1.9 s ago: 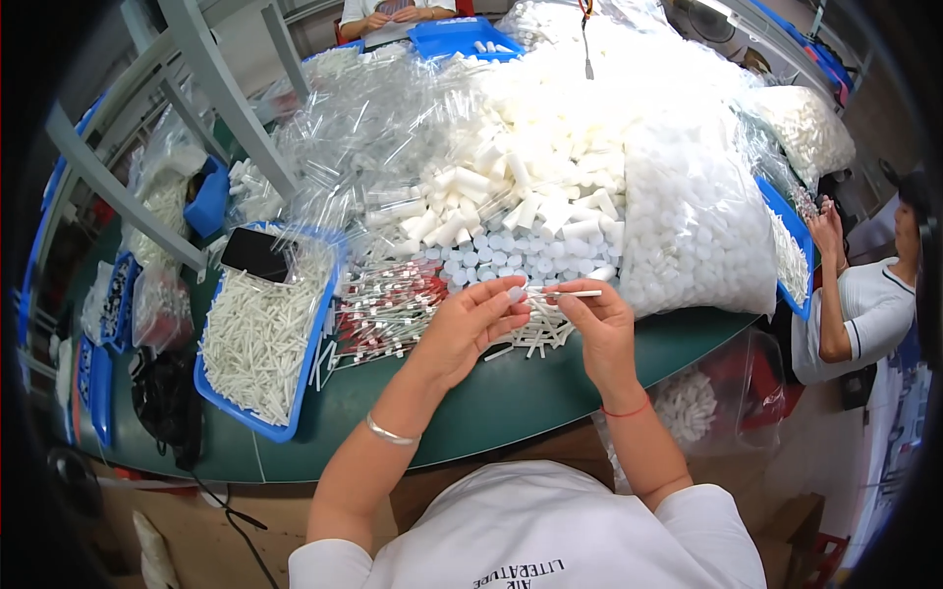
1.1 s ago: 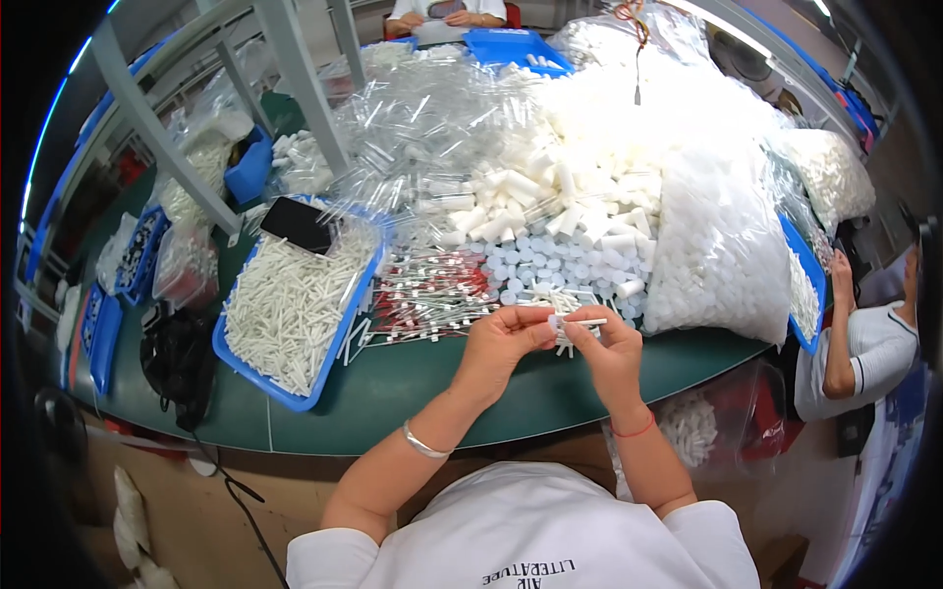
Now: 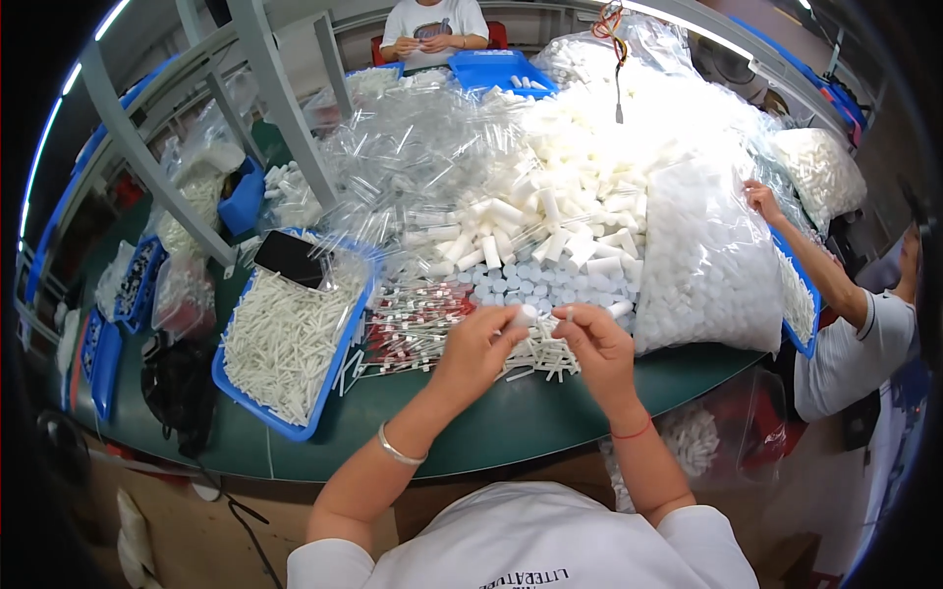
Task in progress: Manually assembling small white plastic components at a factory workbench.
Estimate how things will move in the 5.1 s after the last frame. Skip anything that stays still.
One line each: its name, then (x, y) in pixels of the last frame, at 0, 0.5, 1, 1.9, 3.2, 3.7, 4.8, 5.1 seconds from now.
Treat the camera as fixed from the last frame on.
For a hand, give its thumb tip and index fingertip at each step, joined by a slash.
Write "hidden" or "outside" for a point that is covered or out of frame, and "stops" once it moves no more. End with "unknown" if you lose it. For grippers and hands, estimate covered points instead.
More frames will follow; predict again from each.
white plastic cylinder: (522, 317) (518, 376) (529, 359) (551, 329) (527, 410) (519, 425) hidden hidden
left hand: (521, 333)/(519, 310) (512, 369)/(522, 351) (524, 349)/(522, 323) (514, 347)/(525, 319) (516, 394)/(520, 426) (515, 393)/(528, 424) (487, 403)/(489, 389) (483, 415)/(479, 407)
right hand: (565, 328)/(560, 319) (549, 371)/(544, 357) (535, 371)/(527, 347) (557, 342)/(559, 319) (522, 417)/(492, 392) (531, 405)/(498, 389) (627, 506)/(645, 488) (622, 454)/(628, 436)

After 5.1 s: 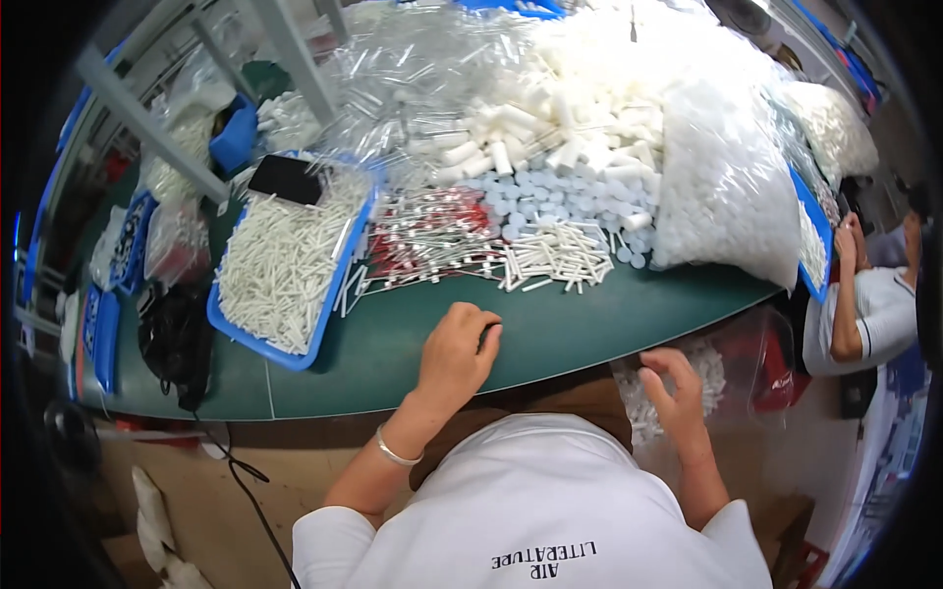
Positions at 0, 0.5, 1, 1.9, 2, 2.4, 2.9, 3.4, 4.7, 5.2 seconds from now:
thin pin with white collar: hidden hidden hidden (560, 259) (555, 260) (546, 267) (538, 259) (577, 210) (565, 241) hidden
thin white plastic sleeve: hidden hidden hidden hidden hidden (541, 269) (532, 262) (596, 217) (590, 239) (587, 218)
translucent round cap: hidden hidden hidden hidden hidden hidden hidden (529, 212) (553, 239) (558, 223)
left hand: (495, 330)/(491, 321) (495, 333)/(495, 326) (495, 333)/(493, 326) (537, 273)/(535, 263) (537, 267)/(532, 260) (533, 270)/(534, 261) (524, 270)/(523, 265) (535, 217)/(532, 206) (546, 242)/(549, 229) (555, 231)/(548, 215)
right hand: (642, 377)/(647, 358) (432, 244)/(432, 234) (455, 240)/(456, 235) (571, 260)/(569, 255) (567, 264)/(566, 257) (563, 265)/(561, 253) (547, 270)/(534, 242) (590, 221)/(593, 210) (573, 245)/(572, 234) (571, 228)/(564, 222)

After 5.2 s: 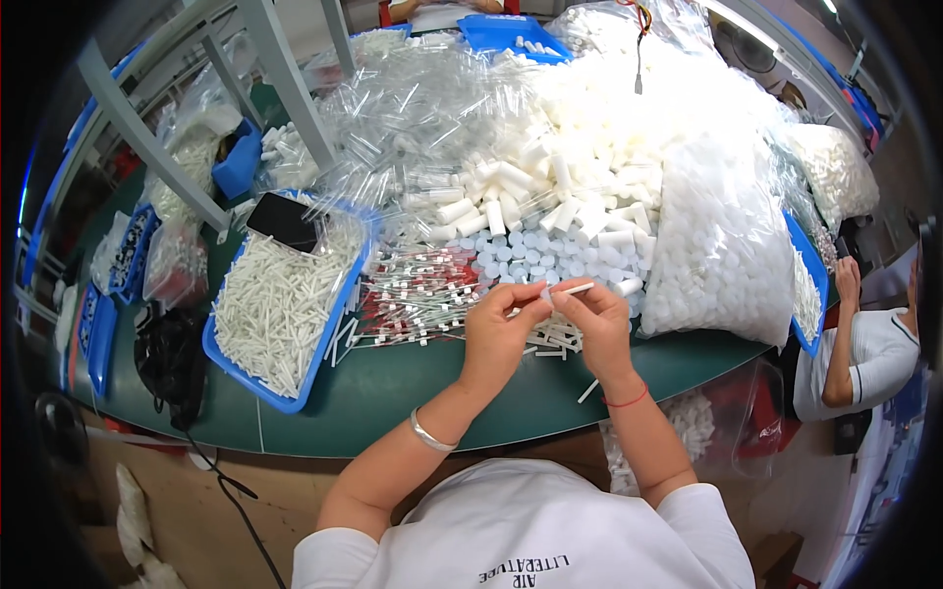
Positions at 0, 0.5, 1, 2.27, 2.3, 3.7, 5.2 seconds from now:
translucent round cap: (547, 293) (582, 274) (538, 285) hidden hidden hidden hidden
white plastic cylinder: hidden (506, 208) (520, 297) (544, 298) (551, 290) (529, 356) (542, 410)
left hand: (543, 302)/(538, 283) (502, 215)/(493, 194) (520, 307)/(524, 280) (540, 280)/(531, 265) (543, 271)/(535, 260) (535, 338)/(539, 359) (541, 362)/(557, 403)
right hand: (559, 298)/(554, 291) (586, 269)/(580, 268) (546, 299)/(541, 280) (546, 313)/(545, 282) (552, 307)/(553, 277) (549, 361)/(545, 306) (535, 440)/(558, 375)

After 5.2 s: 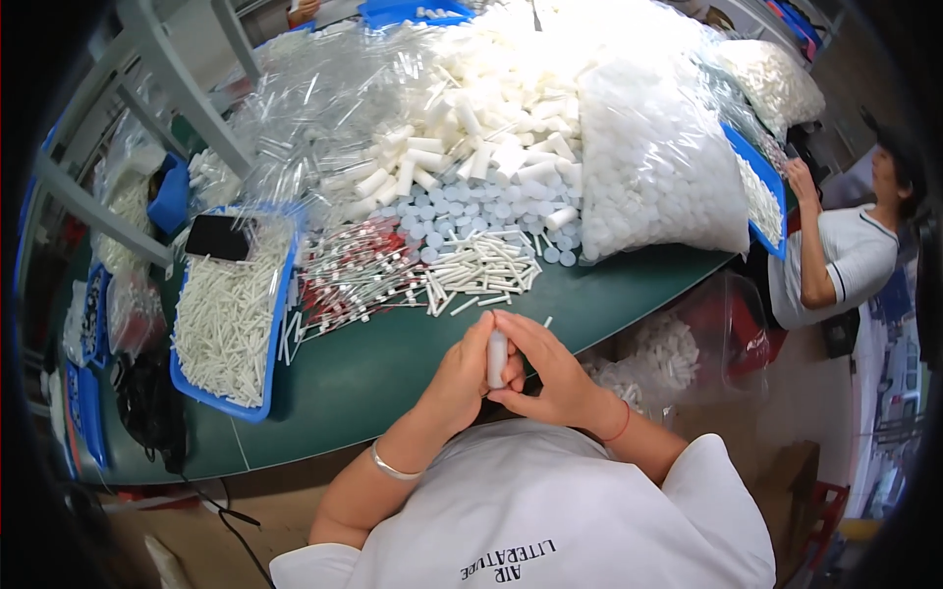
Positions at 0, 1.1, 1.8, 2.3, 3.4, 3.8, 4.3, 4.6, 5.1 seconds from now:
thin white plastic sleeve: (547, 322) hidden (477, 315) (473, 319) (459, 299) (457, 299) (464, 294) (457, 284) (508, 241)
thin pin with white collar: hidden hidden hidden hidden (458, 245) (466, 250) (464, 287) (459, 279) (507, 220)
left hand: (484, 309)/(512, 348) (494, 330)/(501, 314) (476, 338)/(474, 312) (471, 342)/(470, 316) (456, 306)/(461, 296) (458, 305)/(463, 296) (455, 303)/(462, 303) (455, 293)/(451, 293) (452, 216)/(456, 209)
right hand: (499, 391)/(501, 317) (571, 321)/(570, 303) (413, 296)/(414, 293) (419, 294)/(419, 287) (467, 252)/(465, 235) (475, 247)/(476, 234) (471, 284)/(457, 278) (466, 281)/(461, 280) (516, 216)/(505, 216)

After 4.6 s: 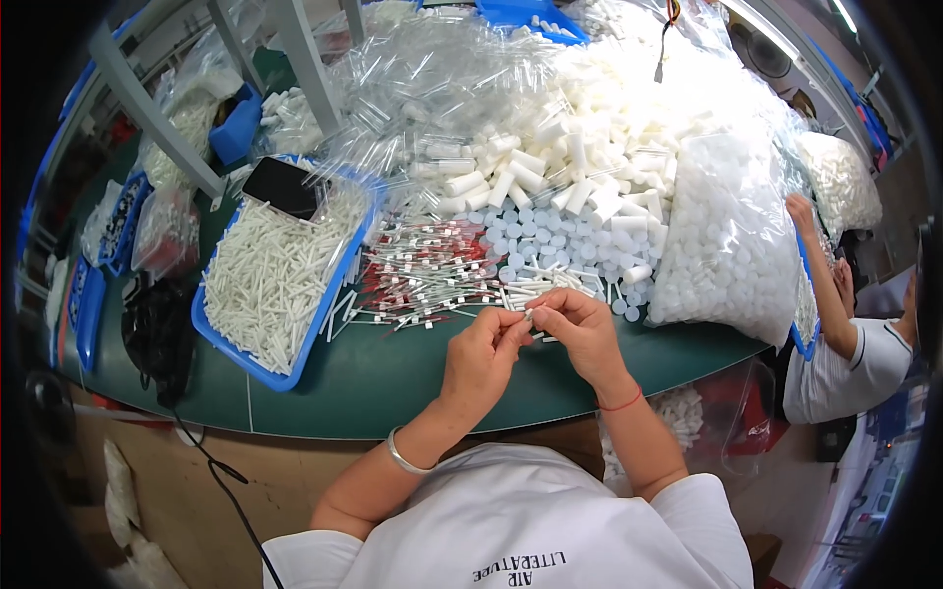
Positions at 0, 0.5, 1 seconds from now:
thin white plastic sleeve: (529, 314) (588, 286) (583, 283)
thin pin with white collar: (532, 309) (592, 266) (565, 272)
left hand: (525, 323)/(519, 321) (533, 242)/(538, 235) (541, 267)/(548, 251)
right hand: (538, 314)/(533, 311) (603, 265)/(591, 261) (585, 287)/(574, 274)

